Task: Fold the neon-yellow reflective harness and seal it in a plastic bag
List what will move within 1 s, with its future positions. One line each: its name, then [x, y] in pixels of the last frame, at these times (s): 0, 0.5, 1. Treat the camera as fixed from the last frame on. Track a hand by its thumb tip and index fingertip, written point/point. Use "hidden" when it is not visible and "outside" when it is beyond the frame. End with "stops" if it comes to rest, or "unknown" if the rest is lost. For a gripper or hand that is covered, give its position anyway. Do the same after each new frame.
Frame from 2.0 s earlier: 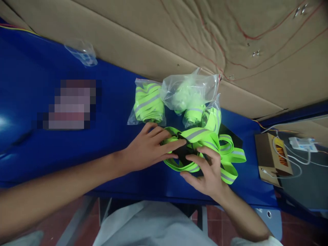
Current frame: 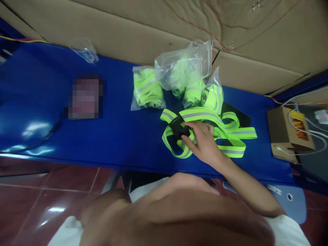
right hand: [184, 136]/[183, 125] [184, 137]/[184, 125] [185, 134]/[190, 129]

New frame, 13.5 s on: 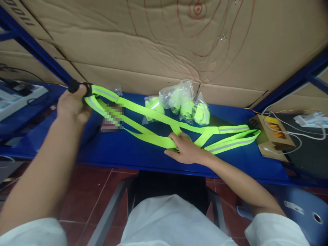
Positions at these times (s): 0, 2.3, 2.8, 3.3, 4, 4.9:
neon-yellow reflective harness: [169, 131] hidden [158, 132] [177, 133] [175, 119] [172, 100]
right hand: [167, 150]/[169, 145] [248, 125]/[253, 132] [271, 120]/[265, 118] [268, 99]/[277, 78] [202, 66]/[198, 34] [187, 74]/[216, 1]

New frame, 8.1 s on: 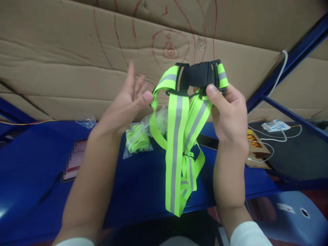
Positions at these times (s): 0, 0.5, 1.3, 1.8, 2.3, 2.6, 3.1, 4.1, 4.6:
neon-yellow reflective harness: [183, 133] [177, 135] [164, 144] [169, 131] [168, 135] [172, 129] [180, 119] [170, 118] [176, 101]
left hand: [150, 96]/[143, 59] [186, 114]/[188, 104] [173, 105]/[176, 96] [180, 115]/[185, 109] [165, 90]/[180, 104] [175, 106]/[181, 103] [181, 105]/[191, 109] [168, 114]/[164, 89] [180, 113]/[187, 108]
right hand: [209, 85]/[201, 87] [194, 88]/[184, 82] [179, 119]/[172, 88] [181, 100]/[180, 90] [181, 111]/[171, 101] [182, 114]/[178, 94] [183, 103]/[187, 92] [176, 118]/[176, 93] [182, 94]/[192, 80]

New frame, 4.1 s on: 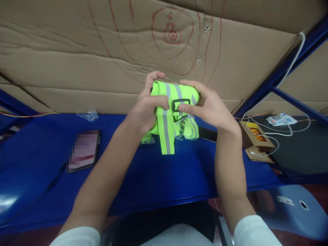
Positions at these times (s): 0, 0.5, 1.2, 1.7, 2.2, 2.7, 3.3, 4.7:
neon-yellow reflective harness: [172, 108] [178, 89] [164, 99] [174, 105] [181, 88] [168, 95] [163, 92] [199, 111]
empty clear plastic bag: hidden hidden hidden hidden hidden [163, 120] [163, 120] [175, 105]
left hand: [170, 103]/[165, 75] [182, 102]/[190, 97] [158, 88]/[158, 70] [173, 104]/[167, 78] [177, 86]/[184, 87] [164, 89]/[163, 82] [166, 98]/[170, 66] [175, 111]/[183, 88]
right hand: [178, 107]/[178, 81] [185, 81]/[196, 64] [188, 102]/[181, 98] [172, 107]/[176, 86] [181, 87]/[192, 70] [171, 103]/[167, 82] [173, 96]/[171, 76] [192, 104]/[194, 106]

